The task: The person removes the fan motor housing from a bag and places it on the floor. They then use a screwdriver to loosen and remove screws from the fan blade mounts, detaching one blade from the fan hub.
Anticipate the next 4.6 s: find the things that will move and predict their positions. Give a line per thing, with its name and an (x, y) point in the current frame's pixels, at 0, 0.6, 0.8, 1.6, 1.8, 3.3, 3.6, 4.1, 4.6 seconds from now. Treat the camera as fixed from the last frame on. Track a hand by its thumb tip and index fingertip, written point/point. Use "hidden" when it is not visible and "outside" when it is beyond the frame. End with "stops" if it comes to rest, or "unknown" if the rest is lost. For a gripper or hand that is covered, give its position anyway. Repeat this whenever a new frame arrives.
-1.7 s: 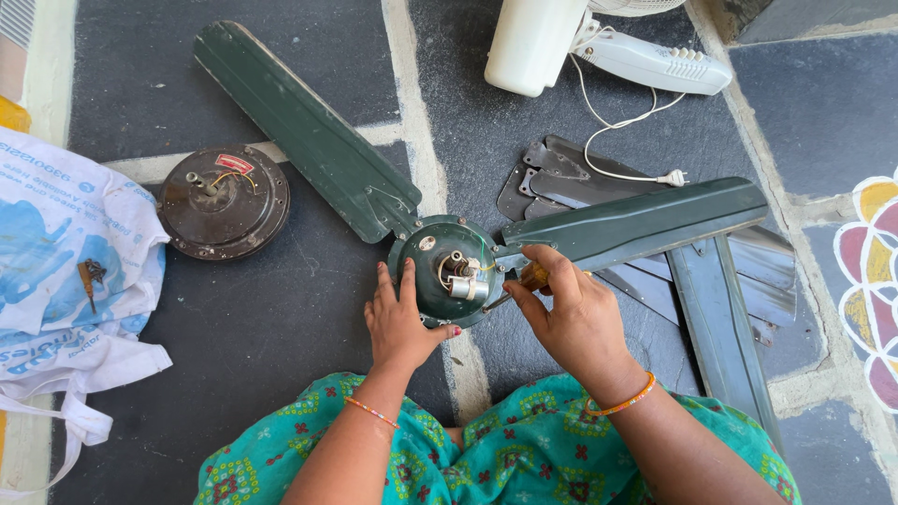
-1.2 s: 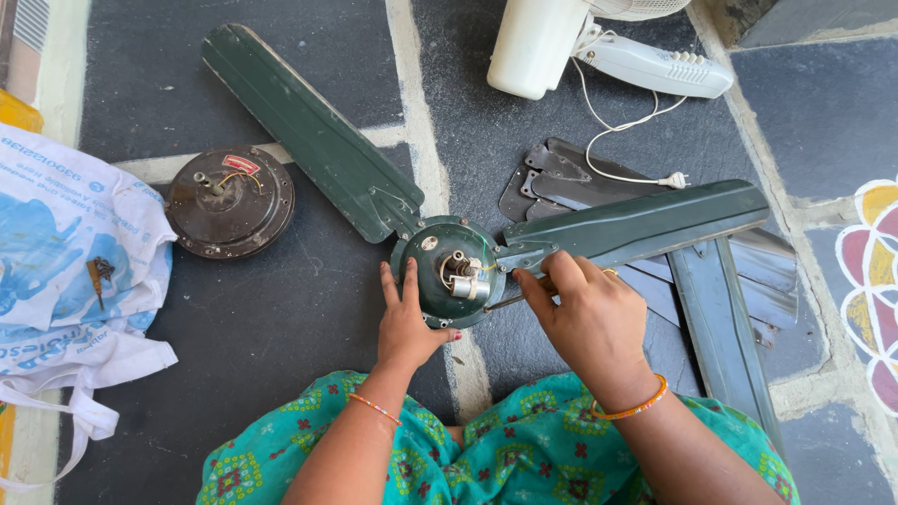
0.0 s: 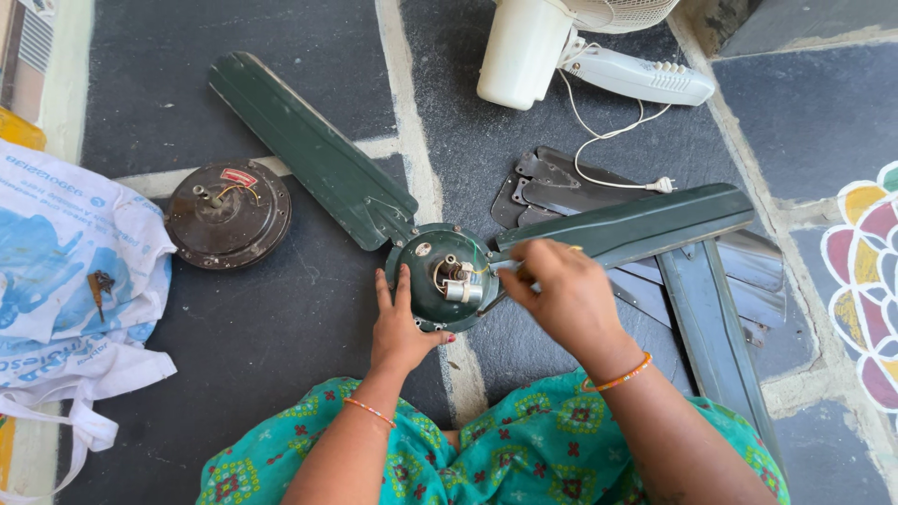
screwdriver with amber handle: (516, 286) (509, 303) (510, 294) (495, 290) (495, 289) (487, 284) (502, 274) stops
left hand: (452, 338)/(400, 261) (449, 332)/(392, 260) (448, 311)/(377, 263) (439, 296)/(389, 283) (430, 288)/(391, 282) (421, 278)/(396, 287) (418, 281)/(391, 291) (413, 286)/(357, 269) (463, 336)/(452, 277)
right hand: (500, 275)/(516, 262) (509, 305)/(533, 296) (525, 300)/(538, 287) (505, 296)/(521, 285) (506, 296)/(518, 282) (472, 223)/(483, 208) (533, 211)/(533, 198) (499, 238)/(511, 214) (480, 268)/(487, 229)

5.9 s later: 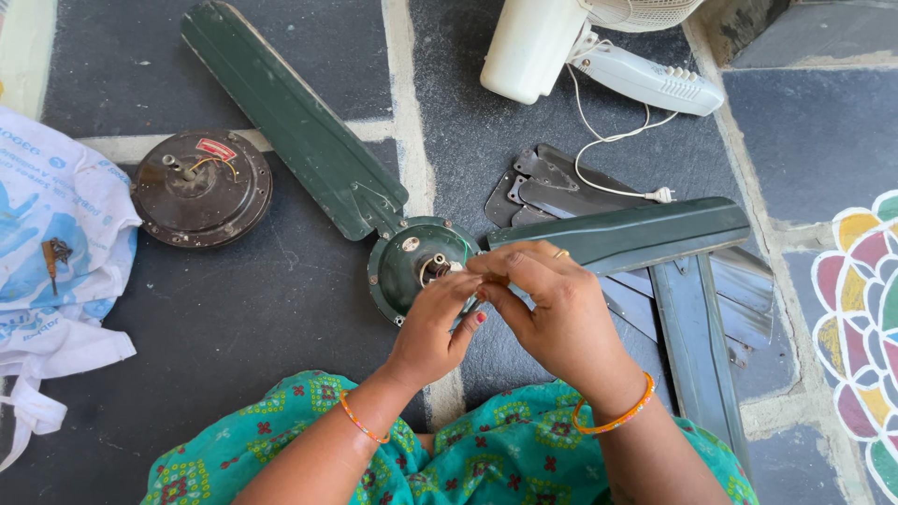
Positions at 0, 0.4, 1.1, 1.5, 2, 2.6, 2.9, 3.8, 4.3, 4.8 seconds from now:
screwdriver with amber handle: (484, 288) (473, 295) (460, 290) (456, 292) (433, 265) (381, 233) (383, 235) (391, 237) (392, 237) (378, 240)
left hand: (480, 312)/(481, 282) (471, 308)/(474, 296) (466, 305)/(471, 292) (466, 308)/(468, 298) (457, 284)/(441, 279) (417, 245)/(403, 246) (417, 245)/(403, 244) (422, 248)/(408, 244) (425, 248)/(409, 243) (413, 244)/(397, 240)
right hand: (482, 291)/(477, 264) (476, 296)/(467, 285) (451, 298)/(449, 270) (441, 311)/(440, 262) (496, 281)/(500, 277) (464, 316)/(482, 315) (470, 318)/(479, 314) (469, 315)/(483, 308) (468, 318)/(481, 305) (381, 384)/(385, 354)

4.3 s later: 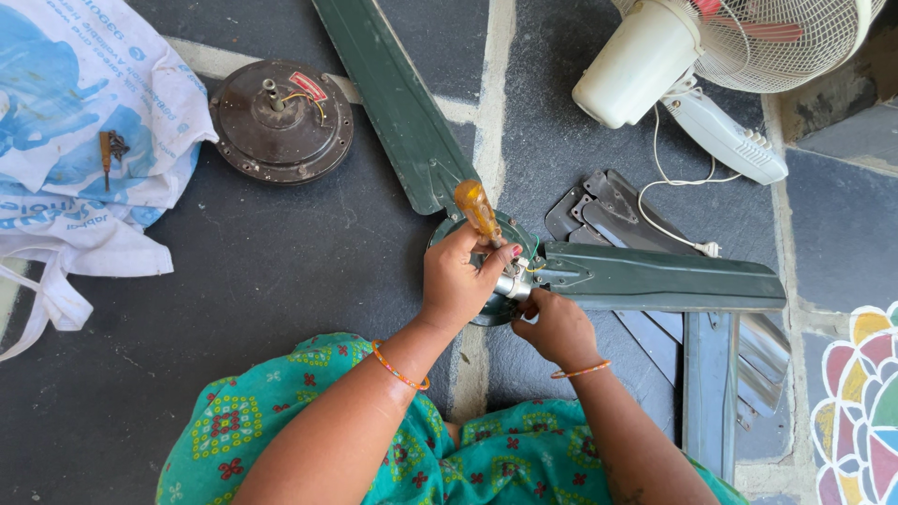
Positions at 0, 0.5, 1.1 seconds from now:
screwdriver with amber handle: (487, 227) (464, 226) (444, 214)
left hand: (517, 247)/(503, 237) (498, 238)/(483, 230) (480, 224)/(464, 219)
right hand: (513, 322)/(526, 312) (440, 367)/(449, 339) (566, 288)/(569, 279)

